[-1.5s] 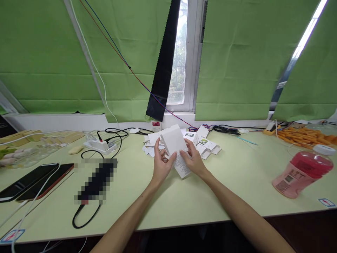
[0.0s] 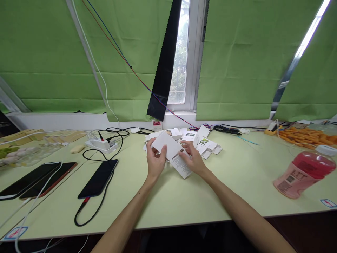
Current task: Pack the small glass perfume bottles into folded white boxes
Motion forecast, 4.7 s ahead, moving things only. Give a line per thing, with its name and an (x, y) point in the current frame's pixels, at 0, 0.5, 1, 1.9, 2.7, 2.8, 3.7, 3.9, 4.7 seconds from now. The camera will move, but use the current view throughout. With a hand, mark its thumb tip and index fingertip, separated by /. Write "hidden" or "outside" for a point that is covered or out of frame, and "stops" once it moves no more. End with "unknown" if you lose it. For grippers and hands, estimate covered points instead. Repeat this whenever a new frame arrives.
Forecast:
white cardboard box: (172, 151) (171, 151) (172, 151) (177, 154) (179, 154) (179, 154) (182, 156) stops
left hand: (166, 146)/(157, 139) (165, 145)/(156, 140) (167, 147)/(158, 139) (175, 153)/(167, 143) (178, 154)/(170, 146) (178, 154)/(170, 146) (181, 157)/(174, 147) (182, 157)/(175, 146) (182, 158)/(177, 151)
right hand: (180, 152)/(180, 143) (182, 151)/(181, 144) (184, 148)/(182, 145) (186, 146)/(183, 144) (190, 147)/(184, 147) (190, 146)/(184, 147) (190, 142)/(192, 152) (190, 142)/(192, 152) (190, 143)/(189, 150)

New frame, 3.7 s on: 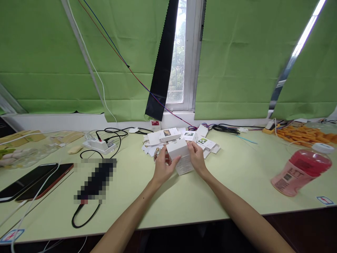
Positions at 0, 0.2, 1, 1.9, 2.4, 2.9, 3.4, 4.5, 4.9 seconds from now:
left hand: (180, 156)/(173, 147) (180, 157)/(173, 146) (180, 158)/(175, 151) (179, 156)/(175, 154) (179, 155)/(176, 154) (179, 156)/(177, 153) (179, 155)/(177, 151) (179, 155)/(177, 153) (178, 155)/(175, 149)
right hand: (188, 142)/(190, 151) (188, 142)/(190, 151) (188, 142)/(187, 150) (188, 143)/(187, 151) (188, 144)/(187, 150) (187, 144)/(185, 150) stops

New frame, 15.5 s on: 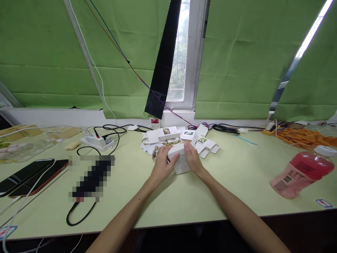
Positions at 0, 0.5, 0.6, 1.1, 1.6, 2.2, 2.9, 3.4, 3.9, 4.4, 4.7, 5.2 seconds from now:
left hand: (177, 154)/(176, 148) (175, 152)/(176, 147) (173, 151)/(176, 146) (172, 148)/(177, 147) (171, 148)/(175, 146) (175, 150)/(173, 153) (179, 155)/(176, 151) (179, 157)/(179, 156) (177, 156)/(178, 159) (178, 156)/(177, 152) (178, 153)/(175, 150) (179, 154)/(174, 148)
right hand: (185, 143)/(182, 151) (185, 144)/(182, 151) (185, 144)/(181, 151) (185, 145)/(176, 148) (184, 145)/(178, 149) (186, 144)/(182, 150) (183, 147)/(184, 150) (190, 142)/(182, 148) (185, 149)/(180, 146) (181, 152)/(179, 146) (180, 150)/(183, 147) (179, 148)/(187, 145)

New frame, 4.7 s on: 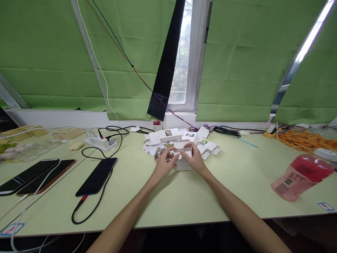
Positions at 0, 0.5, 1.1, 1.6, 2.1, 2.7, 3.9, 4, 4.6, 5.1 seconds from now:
white cardboard box: (182, 157) (181, 156) (179, 152) (208, 138) (226, 135) (221, 137) (211, 136) (206, 136) (177, 156) (142, 137)
left hand: (180, 155)/(177, 151) (181, 155)/(176, 150) (176, 152)/(172, 144) (175, 153)/(173, 150) (179, 158)/(179, 156) (181, 159)/(181, 157) (182, 161)/(182, 162) (182, 161)/(183, 162) (180, 161)/(180, 151) (152, 143)/(146, 146)
right hand: (182, 151)/(184, 148) (181, 150)/(189, 147) (181, 150)/(184, 142) (208, 137)/(217, 134) (223, 138)/(229, 134) (220, 138)/(224, 136) (222, 136)/(221, 133) (218, 136)/(216, 133) (189, 155)/(186, 148) (194, 149)/(195, 140)

